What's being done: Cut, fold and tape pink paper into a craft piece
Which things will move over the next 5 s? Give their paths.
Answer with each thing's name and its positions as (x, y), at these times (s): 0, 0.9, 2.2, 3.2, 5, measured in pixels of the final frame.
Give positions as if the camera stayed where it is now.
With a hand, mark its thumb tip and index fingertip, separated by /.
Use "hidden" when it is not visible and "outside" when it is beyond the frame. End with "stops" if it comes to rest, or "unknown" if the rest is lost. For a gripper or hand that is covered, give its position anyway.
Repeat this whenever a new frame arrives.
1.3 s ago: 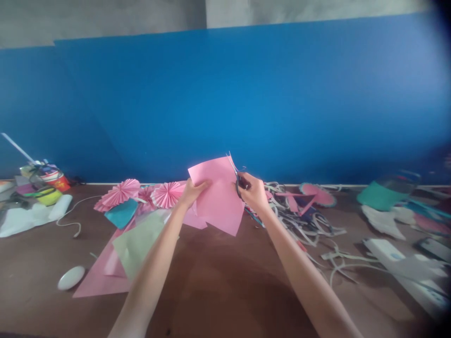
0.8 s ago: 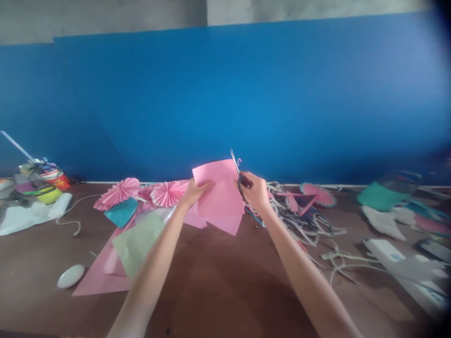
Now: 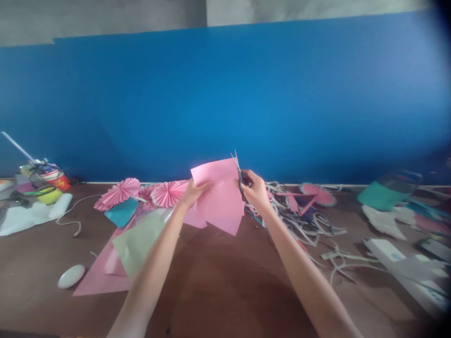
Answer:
square pink paper sheet: (218, 188) (217, 189) (202, 186) (208, 185) (217, 203)
black-handled scissors: (240, 175) (240, 175) (239, 180) (229, 213) (255, 220)
left hand: (214, 182)/(212, 176) (214, 183)/(212, 177) (199, 183)/(198, 178) (202, 180)/(199, 180) (214, 193)/(214, 191)
right hand: (236, 182)/(236, 175) (235, 181)/(235, 177) (237, 187)/(238, 185) (230, 213)/(228, 204) (231, 194)/(230, 187)

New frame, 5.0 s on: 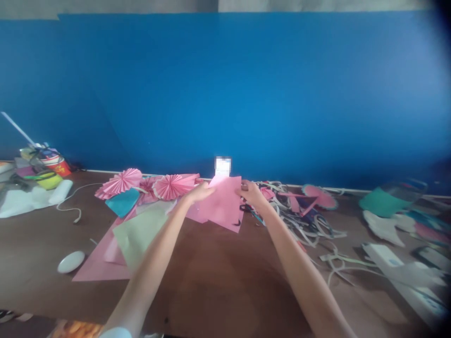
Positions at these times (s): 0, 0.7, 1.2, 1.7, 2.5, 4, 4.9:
square pink paper sheet: (221, 199) (230, 220) (229, 221) (231, 228) (249, 246) (249, 244) (233, 242)
light green paper sheet: (139, 236) (139, 236) (156, 234) (163, 256) (223, 241) (224, 238) (227, 243)
left hand: (219, 189)/(218, 186) (179, 212)/(173, 206) (164, 214)/(155, 210) (186, 227)/(184, 225) (218, 207)/(214, 200) (215, 208)/(211, 214) (219, 216)/(217, 219)
right hand: (236, 191)/(235, 184) (237, 206)/(234, 202) (235, 207)/(231, 202) (235, 208)/(236, 208) (228, 214)/(223, 211) (232, 215)/(226, 212) (252, 203)/(243, 200)

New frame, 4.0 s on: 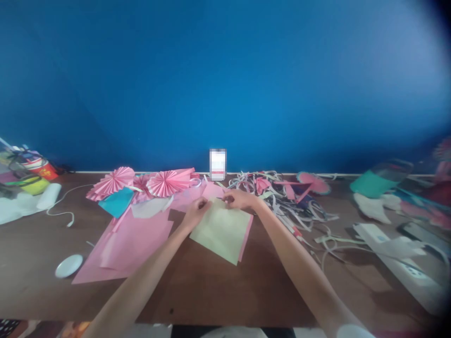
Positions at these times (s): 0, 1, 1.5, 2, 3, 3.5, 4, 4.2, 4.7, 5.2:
square pink paper sheet: (247, 235) (231, 234) (223, 234) stops
light green paper sheet: (222, 231) (225, 235) (210, 222) (201, 220) (171, 211) stops
small pink paper offcut: (227, 195) (227, 195) (227, 195) (240, 185) stops
white tape roll: hidden hidden hidden (243, 171) (235, 172) (223, 181) (222, 184) (216, 178) (225, 174) (229, 181)
left hand: (211, 202)/(208, 208) (216, 209)/(214, 212) (192, 198)/(196, 196) unknown
right hand: (229, 207)/(223, 205) (249, 194)/(239, 191) (246, 192)/(244, 195) (248, 172)/(247, 174) (245, 161)/(241, 166) (232, 174)/(228, 171) (237, 169)/(236, 174) (247, 164)/(246, 169) (227, 171)/(228, 177) (225, 182)/(232, 189)

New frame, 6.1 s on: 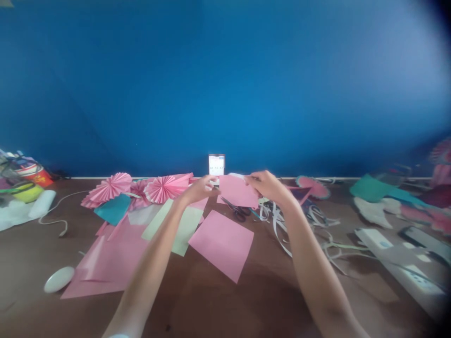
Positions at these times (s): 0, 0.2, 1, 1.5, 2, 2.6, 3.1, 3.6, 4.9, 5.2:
square pink paper sheet: (222, 243) (222, 243) (222, 243) (222, 243) (222, 243) (222, 243) (222, 243) hidden (225, 226) (229, 219)
black-handled scissors: (236, 210) (236, 210) (252, 213) (260, 210) stops
small pink paper offcut: (237, 192) (237, 192) (237, 192) (249, 189) stops
strip of white tape: (236, 176) (248, 170) (250, 171) (251, 171) (251, 171) (250, 171) (247, 173) (247, 173) (241, 180) (241, 180)
left hand: (220, 195)/(220, 183) (222, 226)/(226, 208) (246, 224)/(247, 218) (250, 221)/(254, 207) (244, 209)/(239, 207) (218, 186)/(215, 191) (225, 210)/(225, 203) unknown
right hand: (245, 178)/(248, 188) (253, 170)/(254, 182) (252, 170)/(253, 181) (255, 170)/(255, 181) (255, 170)/(255, 181) (254, 170)/(254, 182) (250, 172)/(252, 183) (250, 173)/(251, 184) (245, 180)/(250, 192) (245, 181)/(248, 191)

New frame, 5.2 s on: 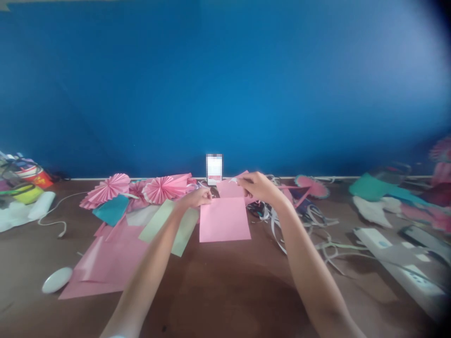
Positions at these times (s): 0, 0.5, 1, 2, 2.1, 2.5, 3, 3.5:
strip of white tape: (235, 179) (233, 182) (230, 191) (229, 200) stops
left hand: (213, 203)/(210, 201) (216, 201)/(212, 204) (228, 192)/(231, 190) (224, 196)/(219, 200) (223, 197)/(219, 201) (221, 199)/(218, 202) (216, 200)/(215, 202) (217, 200)/(215, 196)
right hand: (239, 181)/(242, 191) (238, 183)/(243, 193) (232, 192)/(240, 203) (233, 197)/(242, 204) (236, 199)/(245, 205) (242, 201)/(251, 205) (245, 200)/(253, 205) (246, 199)/(251, 202)

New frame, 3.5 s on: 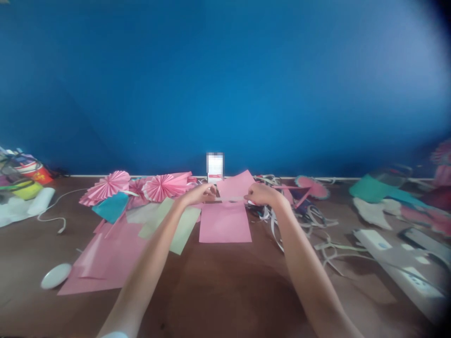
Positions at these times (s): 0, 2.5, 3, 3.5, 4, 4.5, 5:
strip of white tape: (230, 199) (230, 192) (228, 192) (226, 192) (220, 200) (229, 196) (231, 197)
right hand: (247, 198)/(252, 202) (242, 192)/(238, 194) (239, 191)/(235, 193) stops

